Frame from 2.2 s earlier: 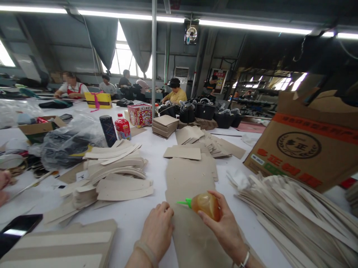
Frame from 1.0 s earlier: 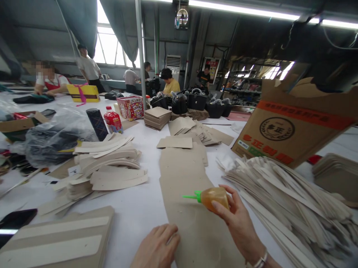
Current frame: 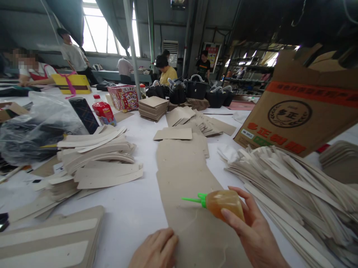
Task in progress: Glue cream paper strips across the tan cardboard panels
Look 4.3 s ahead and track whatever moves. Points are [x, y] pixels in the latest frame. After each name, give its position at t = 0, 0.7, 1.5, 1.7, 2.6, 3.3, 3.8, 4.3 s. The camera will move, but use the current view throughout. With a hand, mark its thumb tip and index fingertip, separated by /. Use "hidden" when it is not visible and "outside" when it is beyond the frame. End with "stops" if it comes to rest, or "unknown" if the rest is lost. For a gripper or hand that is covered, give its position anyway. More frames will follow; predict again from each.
amber glue bottle with green nozzle: [223, 204] [234, 204] [213, 219] [209, 217] [231, 212] outside outside outside
left hand: [165, 253]/[178, 242] [176, 200]/[176, 203] [169, 259]/[180, 240] [166, 260]/[178, 239] [168, 259]/[182, 241] outside outside outside
right hand: [226, 207]/[230, 189] [240, 205]/[241, 188] [210, 229]/[215, 201] [205, 227]/[210, 199] [236, 210]/[233, 197] outside/[251, 256] outside/[255, 265] outside/[290, 261]

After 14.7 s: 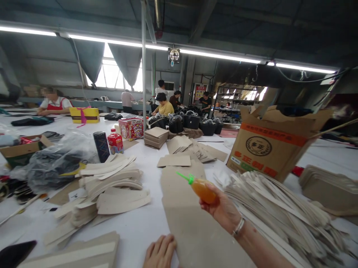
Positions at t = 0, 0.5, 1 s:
amber glue bottle with green nozzle: [204, 191] [212, 204] [194, 201]
right hand: [205, 185]/[201, 185] [211, 198]/[212, 198] [191, 201]/[194, 196]

